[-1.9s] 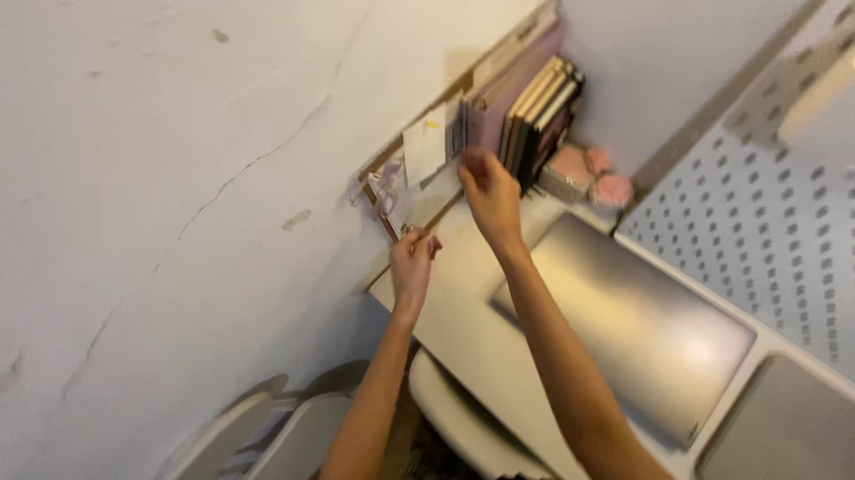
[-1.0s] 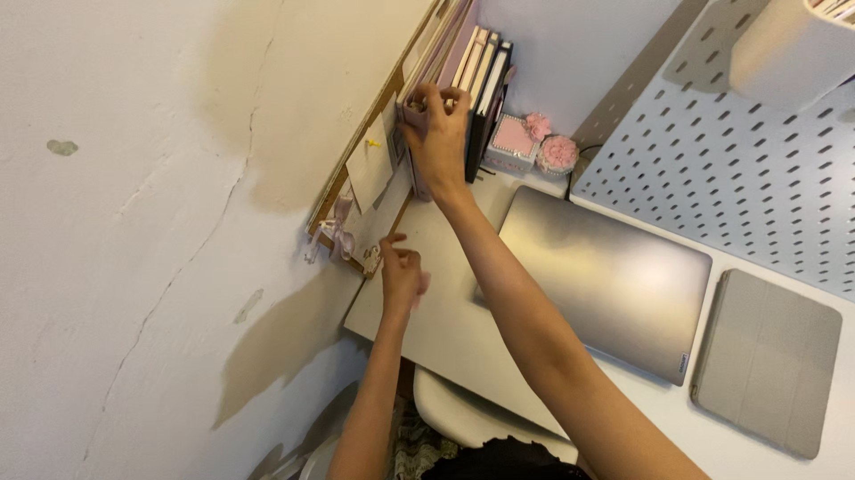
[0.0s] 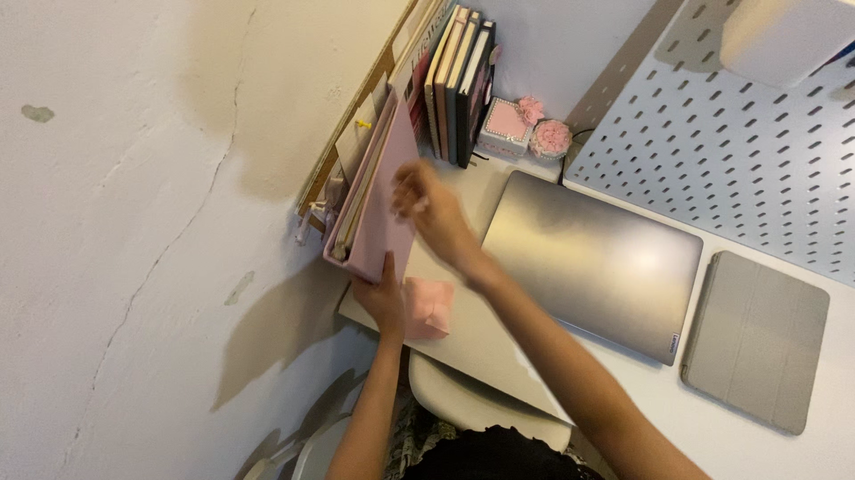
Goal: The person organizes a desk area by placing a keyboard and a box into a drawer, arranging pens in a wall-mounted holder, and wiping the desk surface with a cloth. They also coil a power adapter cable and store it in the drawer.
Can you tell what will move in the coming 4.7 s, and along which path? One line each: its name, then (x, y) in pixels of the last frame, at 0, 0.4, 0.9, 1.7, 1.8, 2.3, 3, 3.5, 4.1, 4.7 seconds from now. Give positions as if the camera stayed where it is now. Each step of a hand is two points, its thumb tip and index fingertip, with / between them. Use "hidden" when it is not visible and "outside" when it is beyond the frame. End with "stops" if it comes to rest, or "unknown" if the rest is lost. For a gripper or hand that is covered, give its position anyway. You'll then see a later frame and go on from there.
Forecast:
lilac ring binder: (374, 193) (364, 236) (369, 236) (396, 146) (400, 118) (419, 74) (372, 88) (378, 74) (364, 74) (368, 69)
LifeWear magazines: (425, 60) (405, 89) (441, 86) (462, 160) (457, 152) (459, 147) (414, 61) (404, 100) (403, 71) (403, 71)
left hand: (380, 261)/(373, 259) (378, 296)/(366, 299) (383, 304)/(366, 304) (404, 226)/(383, 219) (413, 201)/(388, 191) (422, 159)/(404, 176) (431, 204)/(417, 192) (419, 206)/(413, 195) (412, 180)/(396, 188) (428, 169)/(428, 182)
right hand: (397, 195)/(399, 178) (389, 96)/(392, 56) (432, 106)/(449, 58) (484, 168)/(492, 128) (477, 172)/(484, 130) (455, 207)/(488, 151) (413, 137)/(430, 63) (394, 181)/(422, 116) (471, 137)/(489, 106) (447, 108)/(474, 72)

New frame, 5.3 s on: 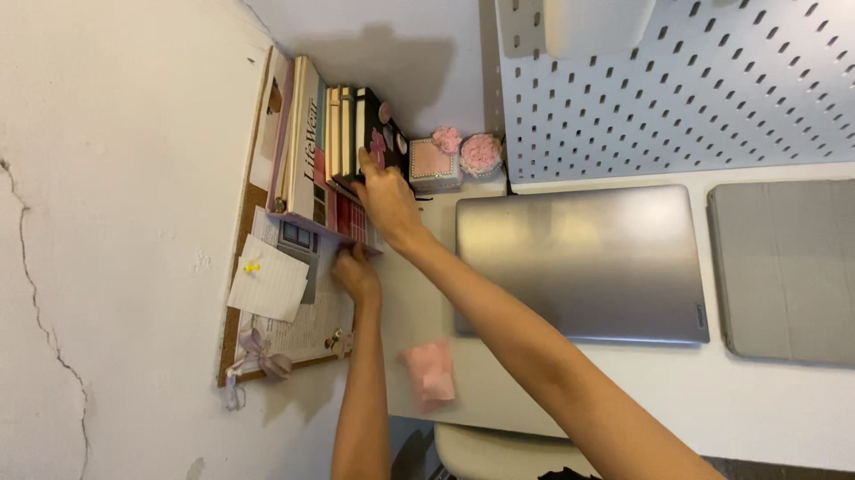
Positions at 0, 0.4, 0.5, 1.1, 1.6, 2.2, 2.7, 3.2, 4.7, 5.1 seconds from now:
pink cloth: (430, 373) (430, 373) (430, 373) (430, 373) (430, 373) (445, 364) (445, 359) (377, 362) (403, 343) (403, 343)
lilac ring binder: (281, 160) (288, 166) (285, 161) (301, 178) (301, 178) (301, 178) (301, 178) (301, 178) hidden hidden
stack of dark notebooks: (363, 139) (369, 140) (365, 138) (364, 141) (359, 138) (359, 170) stops
left hand: (358, 246)/(361, 253) (363, 246)/(368, 254) (364, 247)/(370, 254) (393, 294)/(392, 289) (415, 313)/(400, 306) (451, 366)/(449, 347) (411, 372)/(416, 361) (391, 404)/(386, 380) outside outside
right hand: (355, 189)/(362, 153) (368, 178)/(367, 156) (358, 186)/(360, 154) (358, 191)/(337, 136) (361, 173)/(335, 137) (422, 285)/(419, 255) (451, 360)/(445, 333) (394, 338)/(388, 336) outside outside

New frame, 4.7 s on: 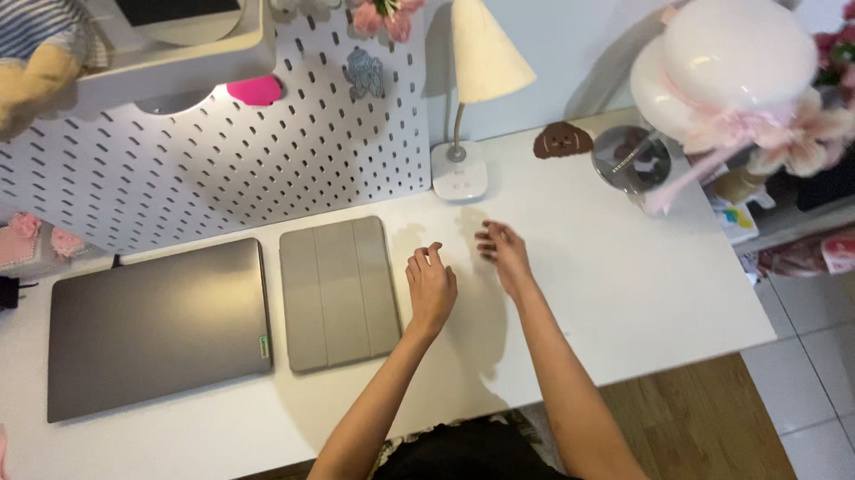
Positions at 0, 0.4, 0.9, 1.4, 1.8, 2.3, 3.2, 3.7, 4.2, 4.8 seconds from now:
white desk lamp with cream shade: (470, 107) (497, 127) (570, 113) (560, 102) stops
black power adapter with cable and white plug: hidden hidden hidden hidden hidden hidden (472, 156) (514, 190) (505, 222) (581, 284)
left hand: (447, 271)/(437, 246) (473, 249)/(458, 227) (482, 246)/(466, 226) (460, 241)/(442, 222) (416, 201)/(383, 177) (427, 177)/(381, 152) (432, 197)/(406, 156) (412, 198)/(407, 153) (392, 179)/(381, 125) (390, 175)/(383, 119)
right hand: (491, 228)/(485, 226) (487, 142)/(486, 147) (542, 126)/(537, 130) (532, 156)/(536, 148) (419, 145)/(413, 148) (380, 128)/(383, 139) (538, 183)/(535, 207) (507, 208)/(507, 205) (495, 178)/(485, 168) (646, 264)/(637, 266)

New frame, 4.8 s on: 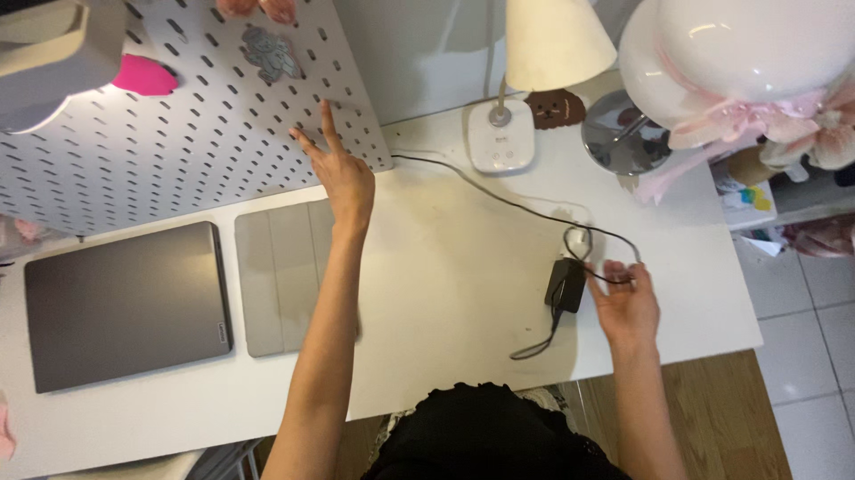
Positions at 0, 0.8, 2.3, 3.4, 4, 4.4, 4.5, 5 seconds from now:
black power adapter with cable and white plug: (565, 285) (570, 299) (611, 285) (591, 278) (574, 288) (579, 287) (575, 288) (562, 292)
left hand: (344, 165)/(322, 104) (475, 181)/(481, 164) (383, 98)/(318, 78) (388, 102)/(326, 87) (475, 185)/(477, 169) (501, 279)/(504, 281) (459, 276)/(467, 281) (534, 284)/(522, 266)
right hand: (643, 268)/(632, 271) (598, 248)/(612, 248) (424, 130)/(418, 143) (538, 155)/(524, 171) (701, 267)/(687, 280) (685, 263)/(658, 265) (683, 264)/(651, 250) (568, 268)/(592, 247)

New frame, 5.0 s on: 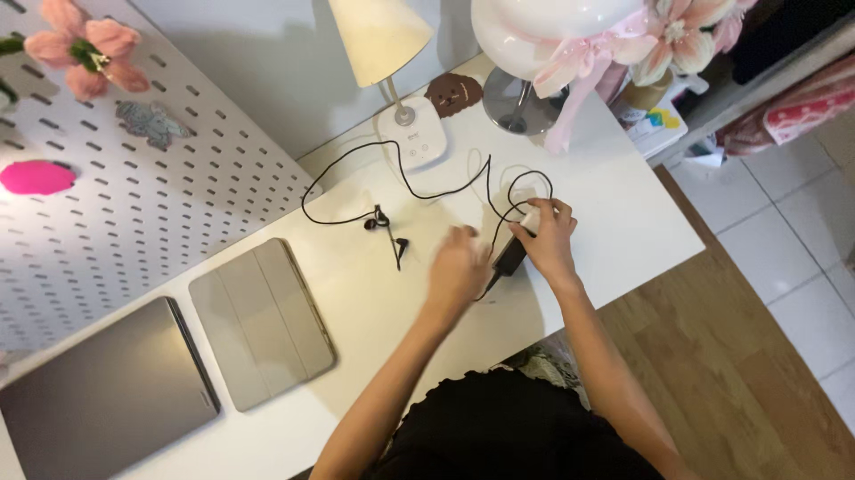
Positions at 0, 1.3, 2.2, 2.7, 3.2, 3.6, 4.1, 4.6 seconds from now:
black power adapter with cable and white plug: (512, 253) (507, 322) (404, 280) (478, 310) (494, 326) (333, 245) (432, 264) (515, 355)
left hand: (479, 249)/(465, 236) (513, 318)/(487, 294) (435, 281)/(391, 274) (480, 320)/(455, 294) (483, 338)/(471, 307) (383, 257)/(344, 250) (483, 310)/(454, 273) (502, 370)/(502, 338)
right hand: (511, 229)/(529, 205) (515, 159)/(506, 158) (480, 310)/(474, 302) (448, 211)/(441, 202) (508, 226)/(488, 229) (497, 289)/(495, 294) (473, 233)/(465, 229) (457, 119)/(447, 118)

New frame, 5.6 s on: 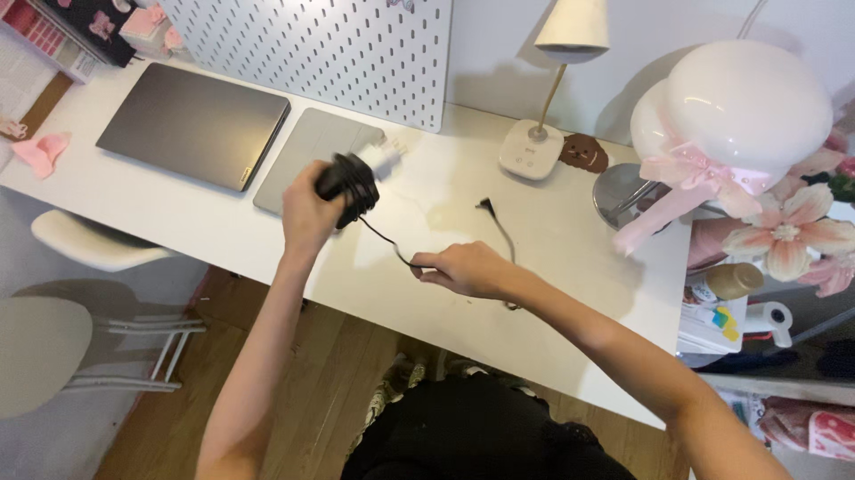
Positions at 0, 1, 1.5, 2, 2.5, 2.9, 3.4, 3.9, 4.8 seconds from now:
black power adapter with cable and white plug: (347, 187) (418, 239) (395, 220) (395, 236) (425, 277) (422, 276) (425, 271) (424, 269) (409, 270)
left hand: (359, 202)/(350, 174) (413, 244)/(411, 222) (401, 228)/(388, 210) (397, 247)/(385, 227) (418, 271)/(407, 254) (437, 242)/(437, 241) (419, 235)/(414, 231) (405, 248)/(397, 243) (384, 247)/(402, 256)
right hand: (431, 275)/(429, 274) (463, 250)/(465, 249) (477, 236)/(481, 228) (483, 238)/(475, 216) (467, 242)/(463, 234) (456, 229)/(459, 222) (426, 236)/(423, 230) (423, 230)/(421, 228) (413, 231)/(418, 230)

